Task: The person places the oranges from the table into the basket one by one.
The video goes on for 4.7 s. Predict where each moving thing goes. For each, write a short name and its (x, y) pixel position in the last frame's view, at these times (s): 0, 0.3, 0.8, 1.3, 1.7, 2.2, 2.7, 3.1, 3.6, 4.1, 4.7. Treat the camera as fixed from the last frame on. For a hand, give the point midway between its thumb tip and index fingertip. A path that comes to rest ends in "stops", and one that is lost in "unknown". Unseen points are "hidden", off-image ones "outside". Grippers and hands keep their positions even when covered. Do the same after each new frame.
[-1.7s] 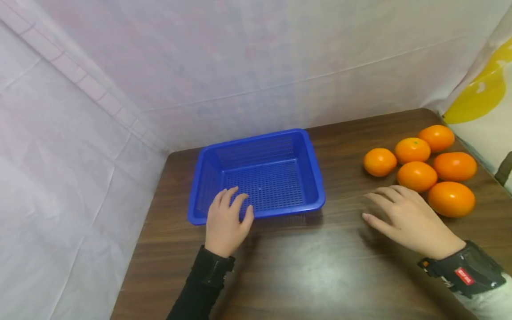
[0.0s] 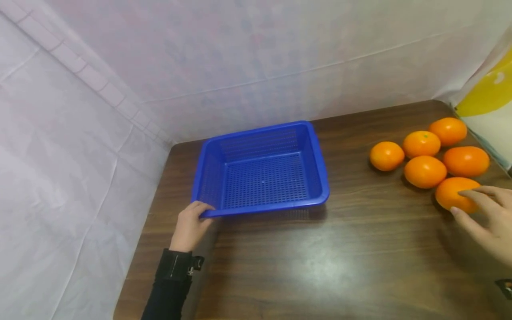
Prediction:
orange: (458, 195) (458, 195) (458, 195) (460, 194) (459, 194) (458, 193) (458, 194) (458, 194) (441, 186) (426, 180) (404, 177)
right hand: (456, 199) (461, 196) (463, 187) (455, 185) (447, 187) (448, 187) (449, 187) (450, 187) (433, 179) (418, 174) (395, 171)

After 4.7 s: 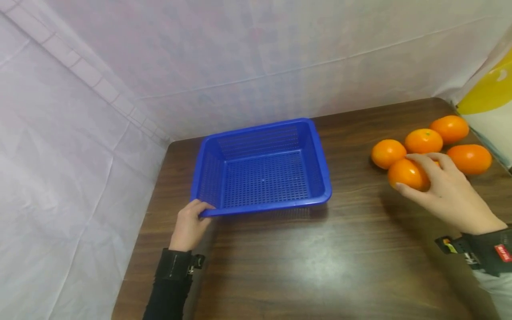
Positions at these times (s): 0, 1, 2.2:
orange: (409, 176) (377, 173) (347, 163)
right hand: (399, 170) (368, 170) (337, 161)

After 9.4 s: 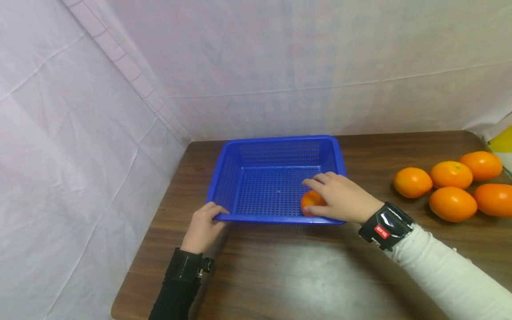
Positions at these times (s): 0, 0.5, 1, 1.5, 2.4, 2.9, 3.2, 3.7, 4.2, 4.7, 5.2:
right hand: (301, 196) (309, 195) (320, 193) (331, 193) (361, 193) (381, 194) (393, 194) (412, 194) (427, 192) (431, 193) (432, 194)

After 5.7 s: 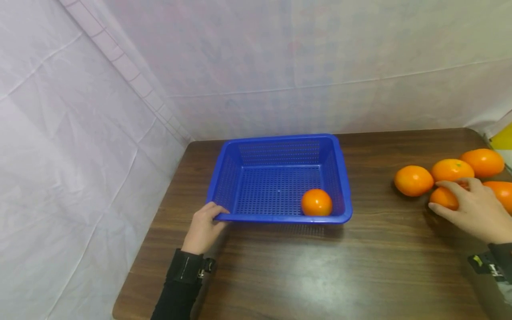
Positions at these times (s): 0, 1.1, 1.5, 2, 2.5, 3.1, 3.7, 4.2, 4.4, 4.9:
orange: (451, 201) (451, 201) (452, 202) (454, 201) (452, 197) (442, 195) (426, 191) (401, 188) (393, 185) (381, 177)
right hand: (430, 193) (432, 195) (432, 195) (434, 194) (434, 190) (424, 189) (410, 186) (386, 185) (378, 182) (367, 174)

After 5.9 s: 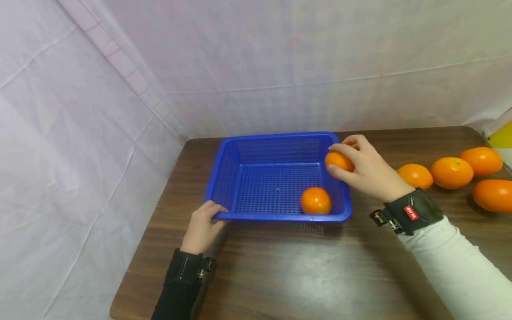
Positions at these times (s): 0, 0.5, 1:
orange: (340, 163) (321, 167) (314, 172)
right hand: (327, 159) (309, 165) (303, 171)

